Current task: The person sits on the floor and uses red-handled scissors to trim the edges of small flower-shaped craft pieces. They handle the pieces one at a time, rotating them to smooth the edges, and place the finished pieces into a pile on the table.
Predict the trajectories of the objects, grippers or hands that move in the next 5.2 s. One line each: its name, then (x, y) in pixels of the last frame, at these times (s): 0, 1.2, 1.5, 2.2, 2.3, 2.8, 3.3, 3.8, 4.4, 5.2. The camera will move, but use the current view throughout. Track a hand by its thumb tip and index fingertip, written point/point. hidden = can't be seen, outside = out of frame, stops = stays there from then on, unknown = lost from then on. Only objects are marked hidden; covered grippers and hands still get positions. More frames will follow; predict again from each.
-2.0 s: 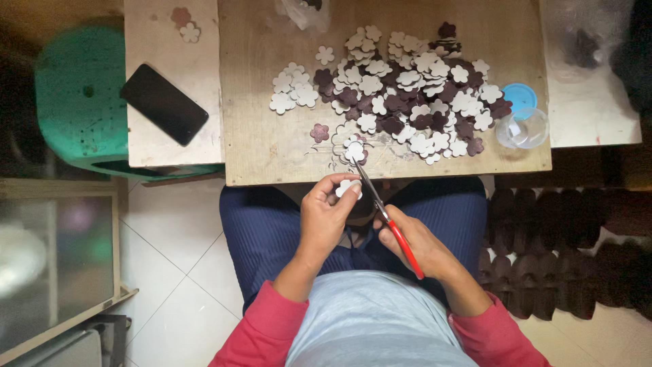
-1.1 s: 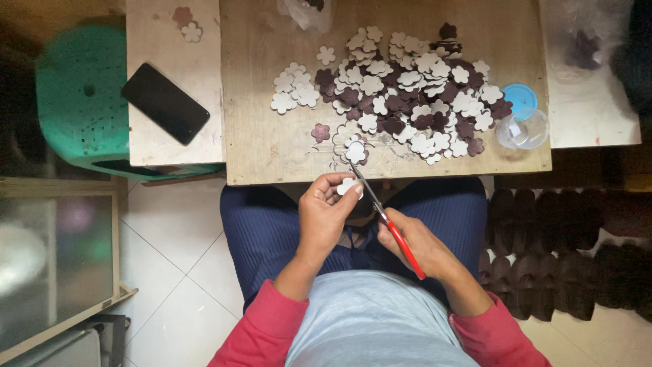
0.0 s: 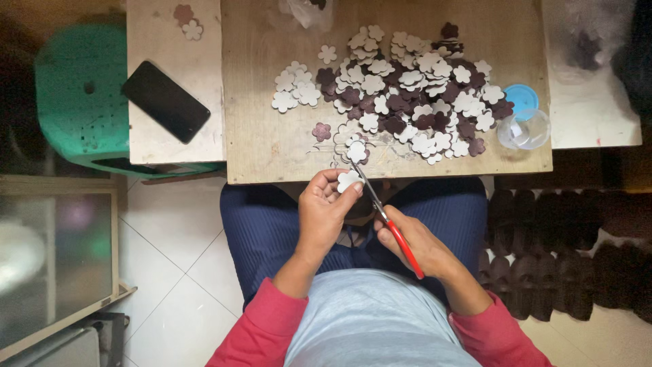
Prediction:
right hand: (377, 233)/(382, 227) (378, 230)/(387, 231) (378, 231)/(390, 232) (377, 234)/(383, 228) (376, 234)/(381, 227) (377, 234)/(383, 229) (378, 233)/(382, 228) (378, 231)/(388, 231) (379, 232)/(387, 230) (377, 237)/(393, 237)

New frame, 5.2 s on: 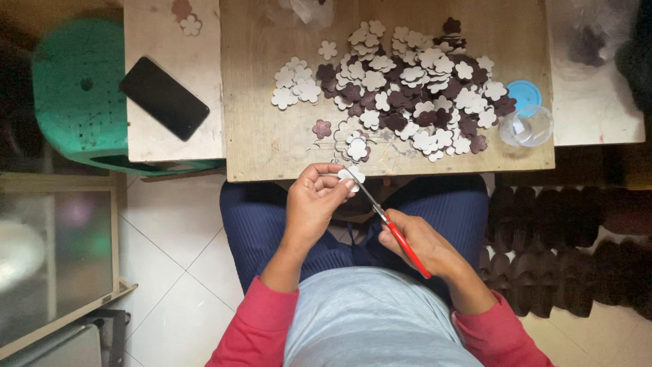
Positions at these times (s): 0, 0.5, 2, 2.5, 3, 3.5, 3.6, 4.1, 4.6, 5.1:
red-handled scissors: (384, 217) (384, 218) (387, 214) (386, 214) (385, 216) (384, 215) (385, 215) (391, 205) (400, 194) (426, 186)
single white-and-brown flower cutout: (350, 178) (352, 178) (364, 188) (356, 185) (355, 188) (355, 188) (355, 188) (360, 176) (371, 182) (384, 196)
left hand: (348, 183)/(341, 169) (348, 180)/(343, 167) (365, 188)/(361, 181) (357, 183)/(354, 176) (357, 184)/(356, 178) (357, 184)/(355, 180) (357, 184)/(355, 180) (357, 178)/(356, 172) (369, 187)/(367, 172) (383, 199)/(386, 181)
right hand: (378, 235)/(394, 235) (378, 235)/(387, 233) (379, 229)/(386, 226) (378, 228)/(391, 232) (378, 230)/(386, 229) (378, 230)/(387, 229) (377, 229)/(387, 230) (385, 214)/(386, 226) (387, 203)/(389, 213) (397, 196)/(399, 199)

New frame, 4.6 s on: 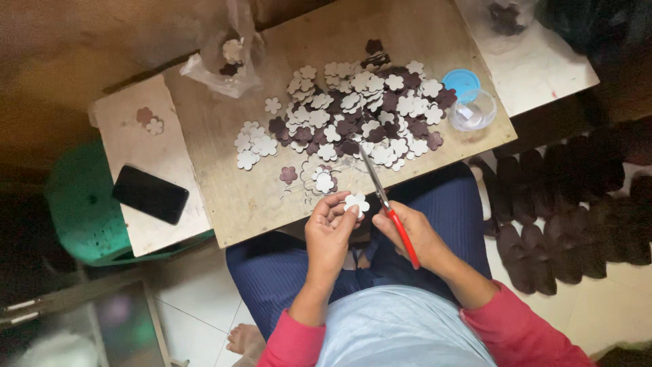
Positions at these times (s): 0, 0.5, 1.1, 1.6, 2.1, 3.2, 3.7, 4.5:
red-handled scissors: (387, 206) (407, 191) (385, 226) (387, 227) (388, 228) (389, 222) (385, 225) (387, 228)
single white-and-brown flower cutout: (356, 204) (370, 213) (344, 200) (343, 200) (343, 201) (336, 196) stops
left hand: (354, 209)/(349, 195) (369, 216)/(368, 199) (348, 204)/(341, 189) (347, 206)/(341, 188) (348, 207)/(342, 192) (339, 200)/(337, 192) (339, 200)/(327, 181) (334, 198)/(323, 180)
right hand: (377, 219)/(383, 226) (382, 210)/(386, 211) (383, 239)/(377, 240) (381, 244)/(394, 240) (384, 245)/(395, 243) (387, 235)/(382, 238) (383, 234)/(376, 241) (385, 243)/(399, 249)

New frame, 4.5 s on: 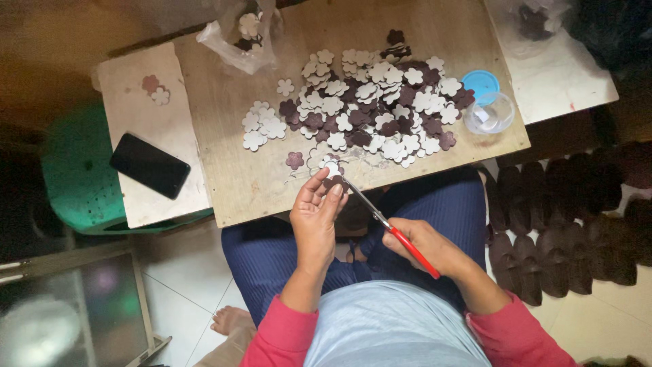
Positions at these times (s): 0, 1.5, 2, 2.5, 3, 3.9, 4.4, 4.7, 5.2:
red-handled scissors: (387, 224) (389, 215) (390, 216) (381, 225) (386, 220) (390, 204) (398, 201) (393, 198) (401, 191)
single white-and-brown flower cutout: (337, 186) (337, 184) (332, 185) (331, 183) (298, 158) (269, 151) stops
left hand: (338, 189)/(328, 170) (317, 186)/(326, 171) (330, 190)/(321, 181) (331, 188)/(320, 182) (298, 158)/(287, 147) (342, 170)/(336, 158) (322, 142)/(310, 120) (342, 155)/(331, 143) (347, 146)/(333, 129)
right hand: (384, 239)/(397, 247) (388, 224)/(388, 237) (385, 223)/(387, 237) (379, 236)/(384, 246) (384, 230)/(384, 241) (383, 212)/(383, 226) (389, 204)/(386, 219) (384, 202)/(383, 218) (390, 192)/(386, 208)

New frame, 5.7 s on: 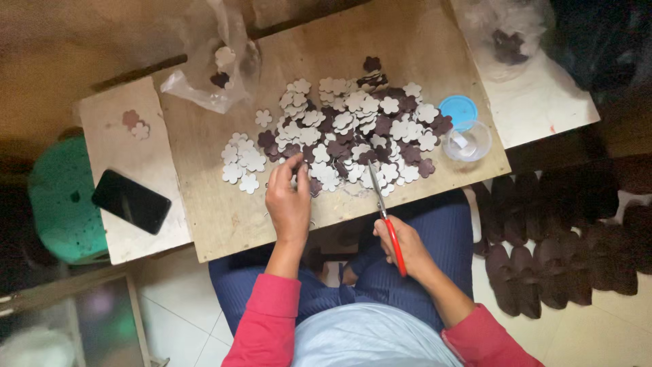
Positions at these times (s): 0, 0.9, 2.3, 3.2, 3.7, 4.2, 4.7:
red-handled scissors: (384, 215) (402, 206) (407, 209) (413, 162) (418, 161) (421, 160) (425, 160)
left hand: (305, 167)/(300, 157) (400, 122)/(408, 89) (312, 135)/(306, 113) (404, 111)/(406, 78) (352, 126)/(347, 104) (356, 116)/(331, 92) (284, 140)/(277, 113)
right hand: (374, 217)/(373, 232) (394, 199)/(387, 225) (399, 206)/(394, 230) (416, 156)/(396, 189) (427, 149)/(398, 185) (432, 151)/(400, 186) (436, 150)/(406, 185)

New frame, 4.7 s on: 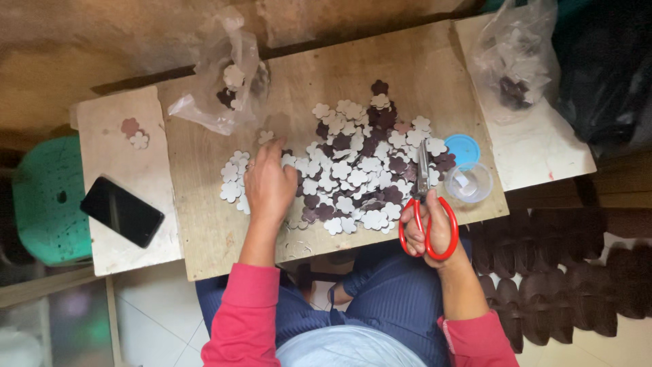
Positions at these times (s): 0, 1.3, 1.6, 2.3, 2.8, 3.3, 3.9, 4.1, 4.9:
red-handled scissors: (424, 194) (427, 193) (426, 194) (425, 193) (423, 192) (424, 192) (424, 192) (424, 192) (380, 192)
large pile of white and brown flower cutouts: (365, 168) (364, 162) (361, 160) (363, 161) (361, 160) (361, 159) (360, 159) stops
left hand: (285, 161)/(281, 134) (402, 211)/(395, 168) (362, 178)/(358, 133) (328, 145)/(319, 126) (358, 162)/(334, 117) (307, 152)/(296, 132) (311, 156)/(306, 143) (293, 150)/(294, 134) (348, 209)/(335, 181)
right hand: (436, 185)/(403, 216) (441, 181)/(406, 214) (439, 181)/(404, 213) (435, 184)/(403, 214) (432, 183)/(402, 214) (433, 184)/(403, 214) (433, 185)/(404, 215) (432, 184)/(404, 214) (368, 225)/(391, 193)

